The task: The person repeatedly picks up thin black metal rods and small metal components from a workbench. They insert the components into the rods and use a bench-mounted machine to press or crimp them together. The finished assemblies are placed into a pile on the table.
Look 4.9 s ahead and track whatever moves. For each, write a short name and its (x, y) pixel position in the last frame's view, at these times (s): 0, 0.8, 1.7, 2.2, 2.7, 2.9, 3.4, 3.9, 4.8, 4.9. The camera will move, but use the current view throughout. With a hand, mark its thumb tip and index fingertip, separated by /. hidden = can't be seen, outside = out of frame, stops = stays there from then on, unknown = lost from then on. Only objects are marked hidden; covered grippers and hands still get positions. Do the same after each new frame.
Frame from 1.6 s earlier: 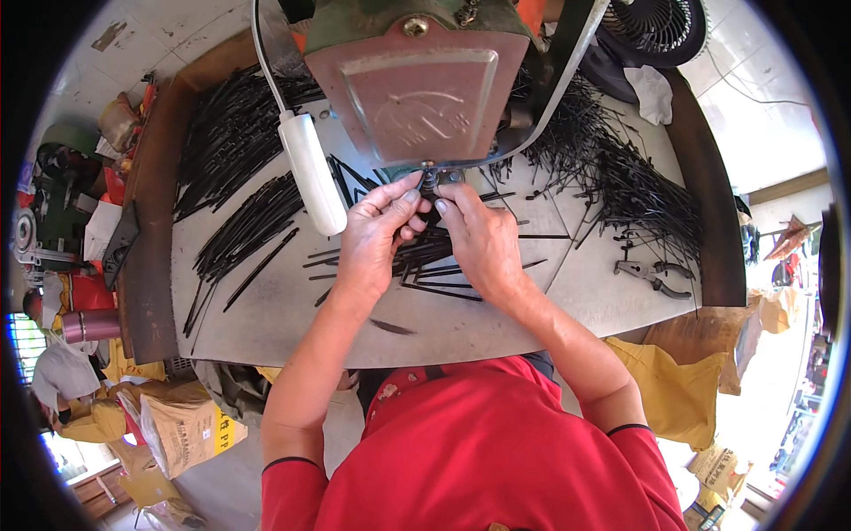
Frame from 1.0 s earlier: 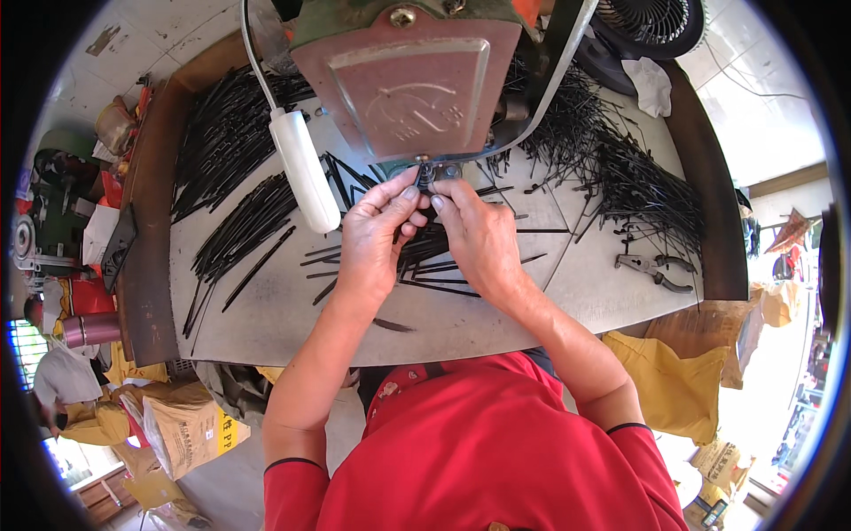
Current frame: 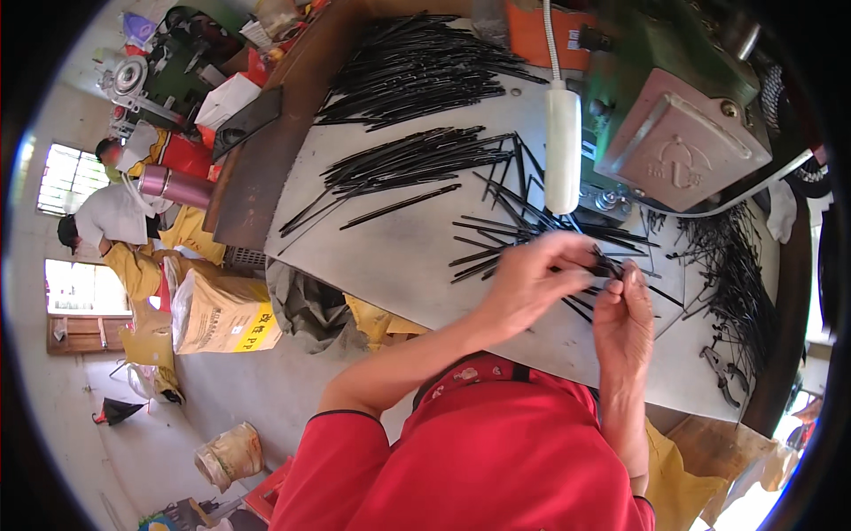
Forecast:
short black metal strut: (601, 265) (621, 315) (607, 240) (609, 242) (610, 241) (610, 243) (607, 243) (607, 240) (612, 244) (613, 244)
long black metal rod: (400, 206) (400, 206) (566, 255) (566, 255) (570, 258) (571, 260) (574, 264) (569, 262) (559, 257) (569, 263)
left hand: (582, 269)/(589, 246) (365, 199)/(365, 182) (587, 208)/(586, 189) (589, 209)/(590, 191) (589, 212)/(592, 194) (590, 213)/(591, 193) (593, 218)/(592, 196) (589, 214)/(590, 195) (587, 213)/(582, 198) (587, 223)/(579, 205)
right hand: (633, 277)/(633, 264) (609, 326)/(609, 299) (609, 223)/(599, 221) (614, 224)/(605, 216) (615, 224)/(605, 216) (615, 224)/(605, 216) (609, 223)/(603, 220) (609, 223)/(603, 218) (613, 218)/(604, 227) (617, 217)/(605, 222)

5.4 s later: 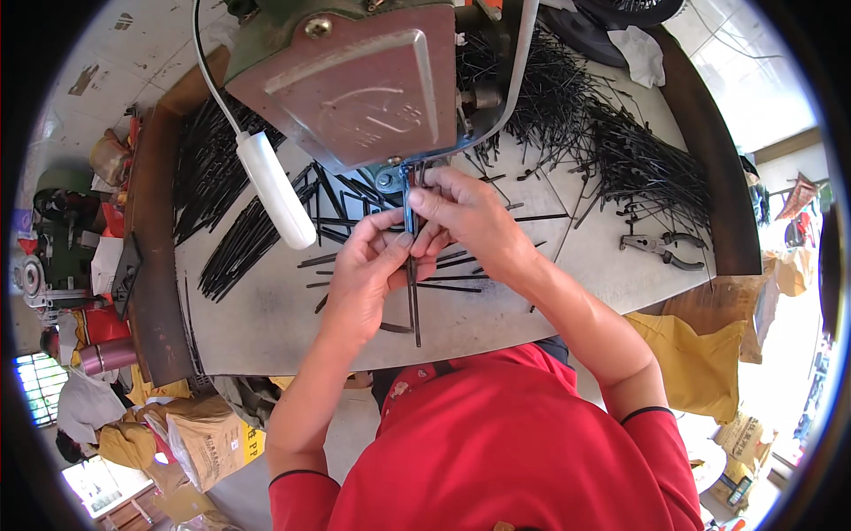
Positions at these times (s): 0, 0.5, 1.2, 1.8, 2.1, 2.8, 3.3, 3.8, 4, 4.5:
short black metal strut: (419, 206) (423, 200) (462, 162) (464, 161) (460, 162) (458, 161) hidden hidden hidden hidden
long black metal rod: (411, 259) (406, 237) (349, 186) (353, 187) (355, 188) (363, 173) (353, 171) (353, 256) (373, 260) (382, 252)
thin black wire rib: hidden hidden hidden hidden hidden hidden (552, 265) (589, 263) (575, 270) (460, 265)
left hand: (410, 235)/(408, 216) (412, 256)/(406, 220) (362, 180)/(351, 178) (365, 181)/(356, 182) (362, 188)/(352, 188) (365, 179)/(357, 179) (301, 183)/(309, 173) (294, 193)/(305, 182) (322, 204)/(329, 196) (398, 180)/(395, 171)
right hand: (413, 194)/(409, 192) (418, 213)/(424, 207) (475, 156)/(463, 157) (478, 154)/(464, 155) (468, 154)/(456, 159) (478, 145)/(458, 157) (531, 171)/(538, 174) (586, 204)/(595, 206) (567, 218)/(565, 218) (425, 184)/(426, 192)

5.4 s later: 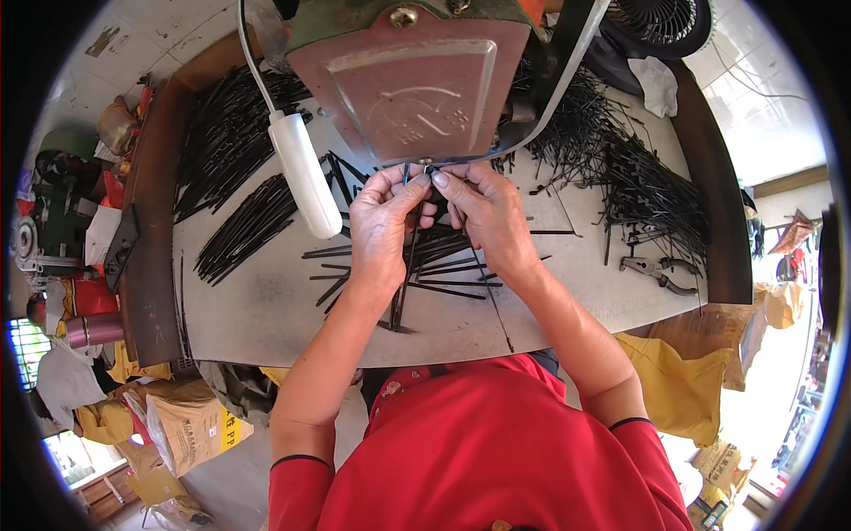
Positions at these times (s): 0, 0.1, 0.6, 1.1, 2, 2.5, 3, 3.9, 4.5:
long black metal rod: (408, 252) (409, 252) (405, 256) (446, 268) (450, 255) (339, 240) (194, 325) stops
thin black wire rib: (479, 268) (479, 268) (502, 234) (491, 269) (483, 263) hidden hidden hidden hidden
left hand: (423, 177)/(419, 172) (423, 178)/(419, 172) (420, 182)/(416, 181) (437, 196)/(418, 201) (429, 183)/(414, 185) (351, 205)/(342, 193) (429, 303)/(441, 295) (399, 190)/(398, 169) (414, 185)/(416, 172)
right hand: (443, 179)/(437, 180) (443, 179)/(438, 181) (436, 179)/(440, 193) (458, 205)/(445, 205) (448, 194)/(435, 197) (469, 216)/(468, 212) (574, 203)/(580, 204) (448, 209)/(451, 197) (451, 208)/(451, 188)

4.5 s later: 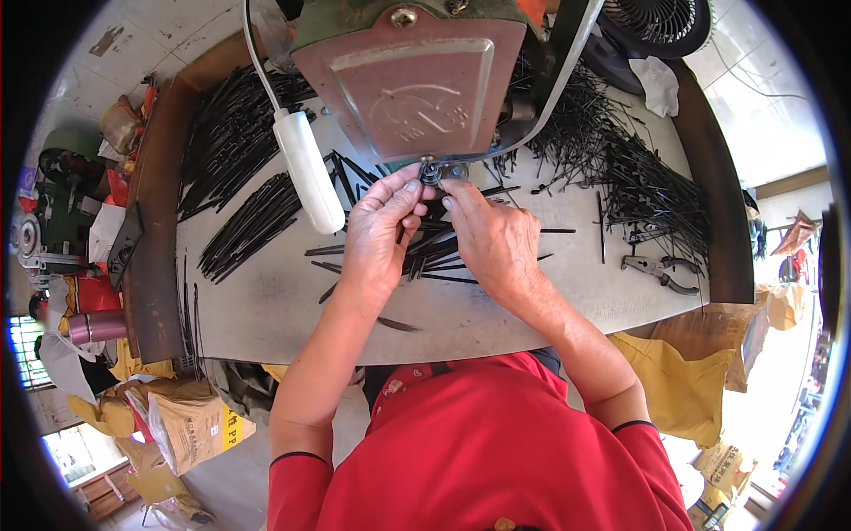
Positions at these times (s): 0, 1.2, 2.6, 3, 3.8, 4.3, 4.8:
short black metal strut: (406, 215) (412, 216) (423, 188) (426, 184) (452, 211) (468, 228) (450, 216)
long black metal rod: hidden hidden hidden hidden (255, 256) (389, 243) (406, 249)
left hand: (416, 184)/(418, 171) (421, 185)/(425, 172) (419, 193)/(424, 180) (424, 178)/(425, 175) (283, 246)/(282, 230) (388, 193)/(382, 179) (421, 183)/(419, 169)
right hand: (452, 206)/(453, 186) (455, 205)/(453, 189) (455, 204)/(456, 195) (457, 203)/(452, 193) (493, 334)/(452, 308) (462, 211)/(450, 211) (448, 196)/(441, 196)

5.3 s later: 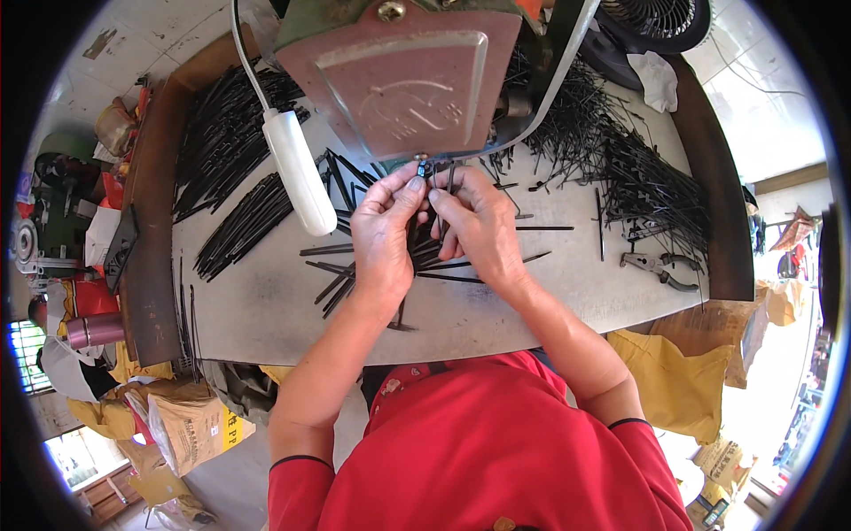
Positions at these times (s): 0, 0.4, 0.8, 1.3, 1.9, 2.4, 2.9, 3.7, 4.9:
short black metal strut: (445, 210) (456, 211) (433, 203) (431, 209) (458, 210) (477, 187) (479, 169) (480, 177) (467, 163)
long black metal rod: (408, 247) (393, 257) (419, 265) (423, 271) (426, 259) (417, 216) (374, 181) (378, 185) (383, 169)
left hand: (416, 183)/(416, 169) (417, 180)/(409, 175) (414, 226)/(409, 214) (422, 255)/(417, 228) (433, 248)/(435, 225) (394, 230)/(392, 210) (374, 179)/(364, 174) (375, 184)/(368, 184) (368, 174)/(355, 162)
right hand: (439, 196)/(438, 197) (442, 187)/(445, 202) (429, 191)/(429, 199) (425, 213)/(426, 201) (449, 210)/(448, 201) (474, 181)/(468, 187) (489, 166)/(475, 161) (485, 171)/(473, 169) (496, 142)/(483, 147)

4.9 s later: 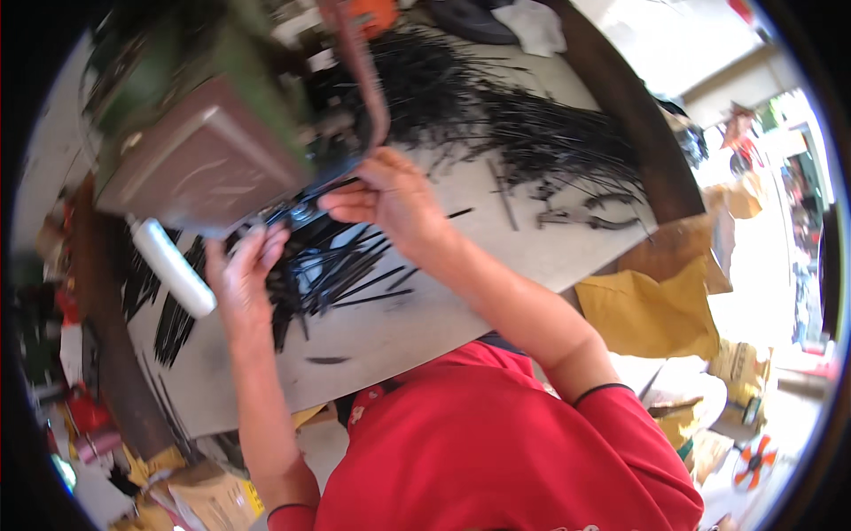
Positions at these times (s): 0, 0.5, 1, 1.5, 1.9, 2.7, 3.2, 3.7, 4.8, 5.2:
long black metal rod: (266, 219) (275, 296) (317, 302) (308, 286) (308, 288) (311, 290) (340, 292) (349, 283) (331, 311) (196, 407)
thin black wire rib: hidden (516, 193) (453, 235) (378, 287) (382, 285) (402, 266) (393, 279) (394, 271) (377, 314) (212, 402)
left hand: (258, 228)/(246, 218) (214, 248)/(221, 235) (294, 237)/(297, 234) (299, 216)/(298, 208) (300, 217)/(298, 207) (305, 222)/(300, 224) (317, 236)/(309, 235) (315, 225)/(295, 232) (290, 243)/(271, 249) (163, 370)/(147, 356)
right hand: (360, 154)/(351, 163) (527, 198)/(520, 187) (410, 261)/(374, 242) (319, 207)/(319, 214) (323, 207)/(319, 217) (314, 207)/(321, 218) (339, 227)/(329, 229) (334, 222)/(325, 226) (312, 238)/(301, 245) (474, 204)/(471, 195)

